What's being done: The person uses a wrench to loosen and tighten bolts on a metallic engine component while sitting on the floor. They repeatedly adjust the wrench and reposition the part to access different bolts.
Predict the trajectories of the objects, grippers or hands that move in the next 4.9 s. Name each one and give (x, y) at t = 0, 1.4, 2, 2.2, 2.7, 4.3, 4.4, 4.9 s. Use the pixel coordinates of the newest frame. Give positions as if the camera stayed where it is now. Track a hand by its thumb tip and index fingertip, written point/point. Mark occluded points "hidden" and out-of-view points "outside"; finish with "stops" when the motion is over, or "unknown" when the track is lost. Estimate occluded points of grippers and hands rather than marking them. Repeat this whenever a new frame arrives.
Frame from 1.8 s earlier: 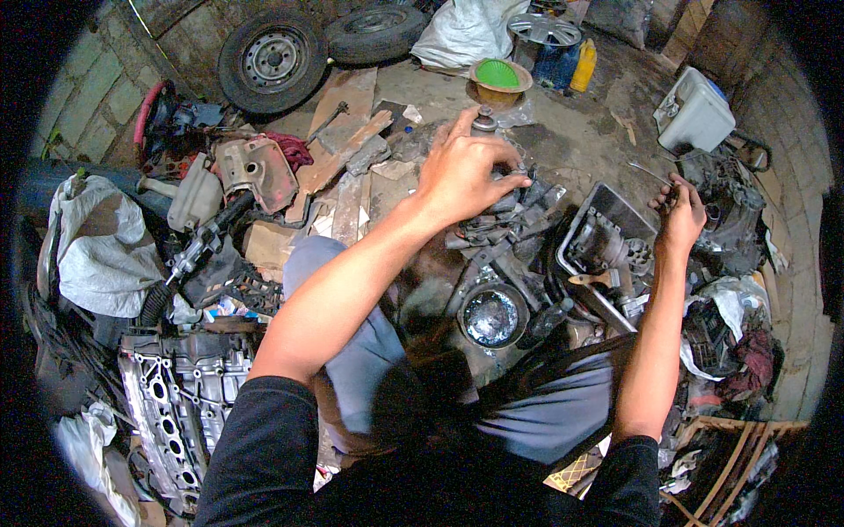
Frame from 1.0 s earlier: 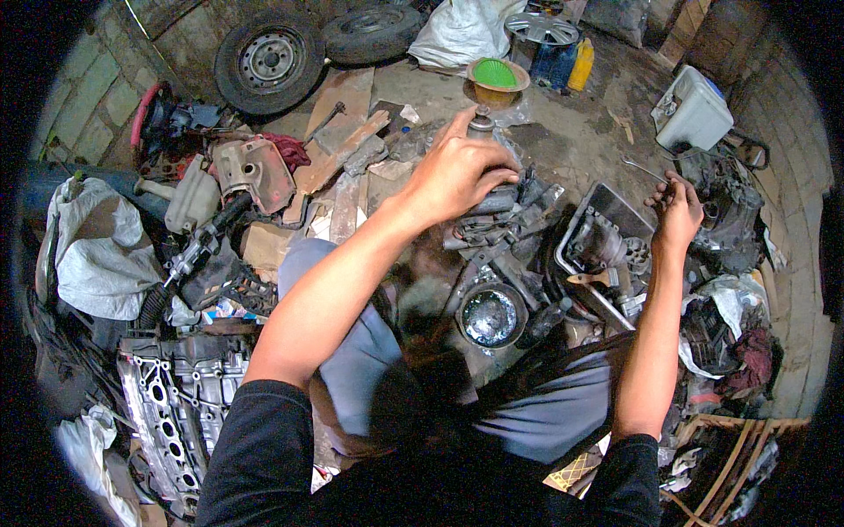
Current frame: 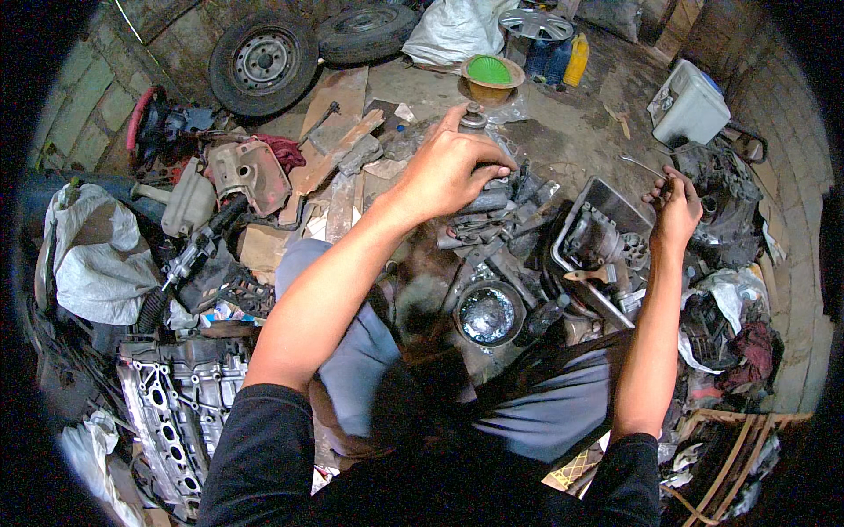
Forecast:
silver open-end wrench: (650, 170) (575, 152) (623, 175) (635, 182) (659, 197) (517, 203) (517, 204) (541, 193)
small metal bolt: (510, 170) (545, 143) hidden hidden hidden hidden hidden hidden
left hand: (502, 172)/(507, 166) (531, 145)/(540, 133) (505, 294)/(507, 286) (482, 323)/(483, 321) (507, 325)/(506, 309) (512, 125)/(492, 128) (510, 127)/(491, 128) (498, 137)/(492, 134)
right hand: (673, 175)/(665, 165) (576, 168)/(559, 156) (643, 187)/(627, 186) (662, 202)/(647, 198) (664, 202)/(661, 187) (514, 193)/(498, 196) (512, 193)/(497, 195) (544, 191)/(531, 207)

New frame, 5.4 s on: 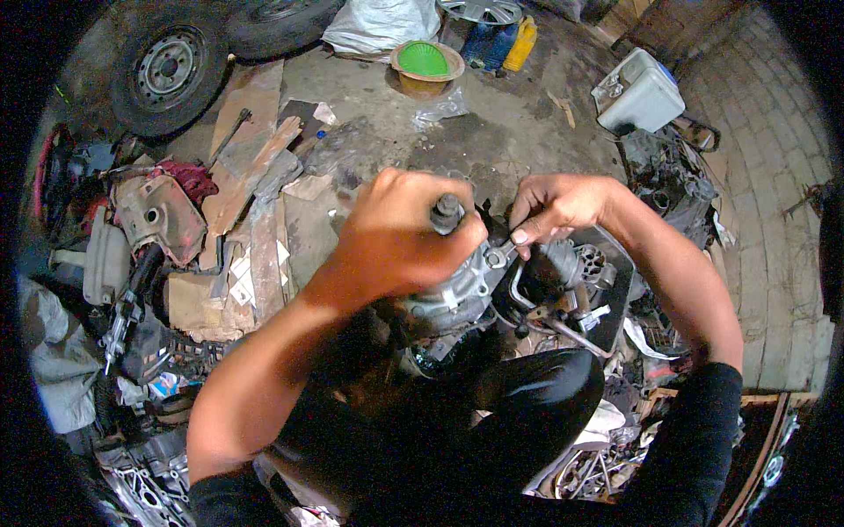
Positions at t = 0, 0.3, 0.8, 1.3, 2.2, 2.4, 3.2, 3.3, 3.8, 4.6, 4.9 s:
silver open-end wrench: (514, 240) (503, 214) (555, 198) (545, 270) (498, 301) (509, 286) (543, 204) (523, 228) (529, 292) (523, 268) (516, 225)
silver engine housing with shaft: (446, 279) (442, 281) (448, 268) (412, 274) (418, 283) (428, 281) (440, 274) stops
left hand: (457, 217)/(454, 213) (467, 221)/(458, 211) (456, 214)/(437, 185) (414, 221)/(414, 217) (430, 220)/(430, 211) (433, 217)/(432, 206) (436, 216)/(435, 204) stops
right hand: (514, 247)/(527, 260) (514, 213)/(519, 222) (559, 206)/(556, 201) (546, 284)/(553, 268) (487, 318)/(512, 305) (502, 306)/(522, 271) (545, 209)/(547, 193) (538, 233)/(544, 219) (530, 308)/(540, 306) (534, 285)/(536, 280) (530, 233)/(517, 217)

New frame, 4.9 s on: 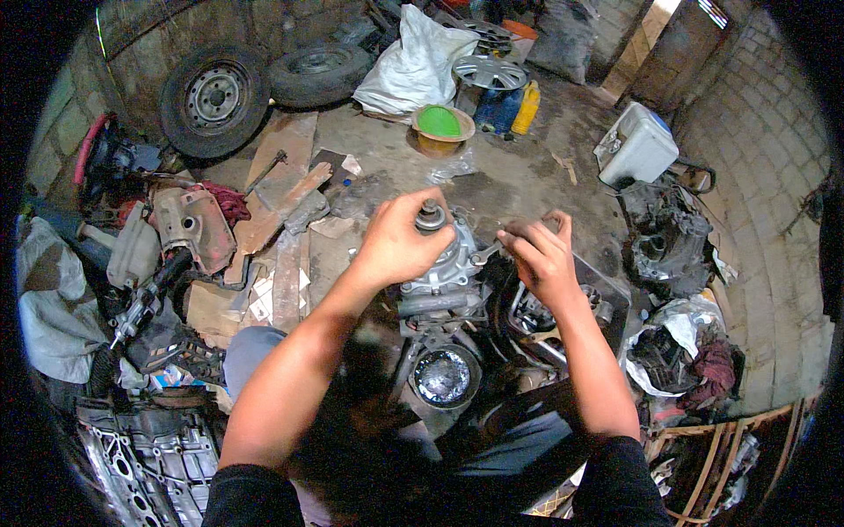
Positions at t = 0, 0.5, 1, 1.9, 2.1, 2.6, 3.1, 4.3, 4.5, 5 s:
silver open-end wrench: (504, 244) (514, 233) (522, 269) (525, 264) (506, 272) (496, 273) (501, 240) (471, 297) (469, 299) (495, 278)
left hand: (442, 228)/(443, 219) (441, 228)/(440, 218) (446, 224)/(443, 214) (456, 222)/(443, 209) (461, 223)/(447, 207) (453, 222)/(445, 212) (448, 222)/(444, 215) (441, 223)/(440, 217) stops
right hand: (516, 252)/(503, 236) (534, 251)/(524, 231) (530, 278)/(533, 269) (535, 278)/(527, 256) (522, 297)/(510, 265) (506, 299)/(498, 273) (500, 250)/(492, 238) (478, 325)/(470, 291) (476, 327)/(468, 296) (509, 316)/(500, 278)

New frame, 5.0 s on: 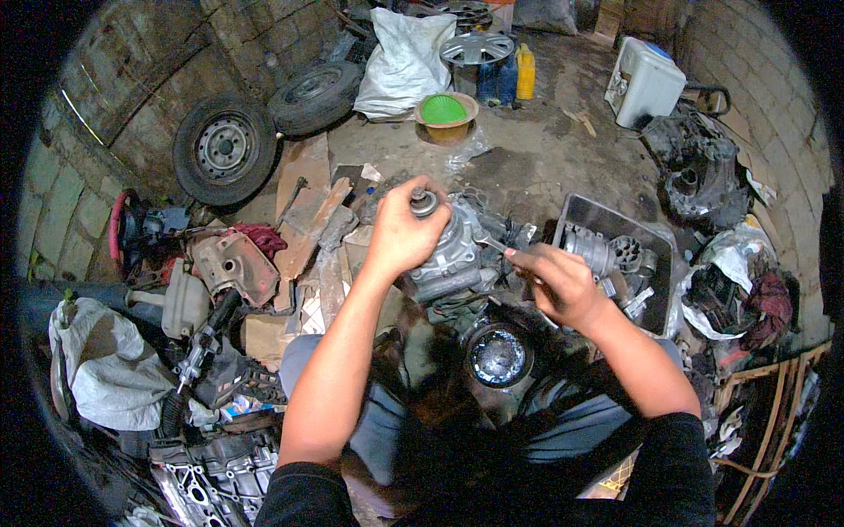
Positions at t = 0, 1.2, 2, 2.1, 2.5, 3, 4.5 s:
silver open-end wrench: (509, 250) (500, 194) (496, 256) (493, 260) (506, 253) (512, 216) (504, 257)
right hand: (534, 285)/(510, 250) (523, 204)/(505, 184) (514, 296)/(497, 271) (508, 298)/(493, 274) (533, 282)/(514, 258) (534, 220)/(517, 200) (515, 289)/(505, 279)

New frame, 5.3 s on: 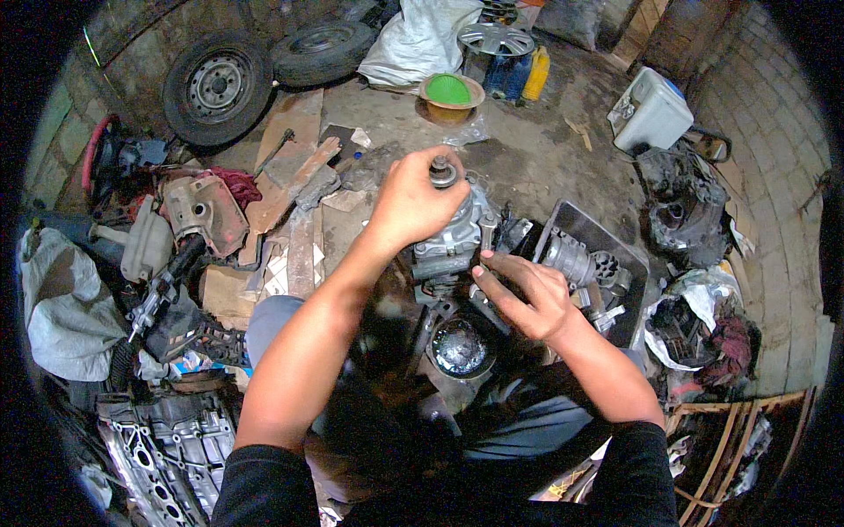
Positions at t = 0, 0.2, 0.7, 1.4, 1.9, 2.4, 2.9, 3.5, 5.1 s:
silver open-end wrench: (487, 250) (492, 249) (524, 229) (471, 187) (528, 200) (517, 246) (488, 252) (491, 252) (478, 190)
right hand: (492, 289)/(482, 272) (499, 284)/(490, 264) (551, 249)/(544, 230) (483, 179)/(475, 166) (550, 211)/(556, 198) (524, 274)/(520, 255) (495, 288)/(484, 274) (501, 284)/(493, 270) (491, 168)/(474, 146)

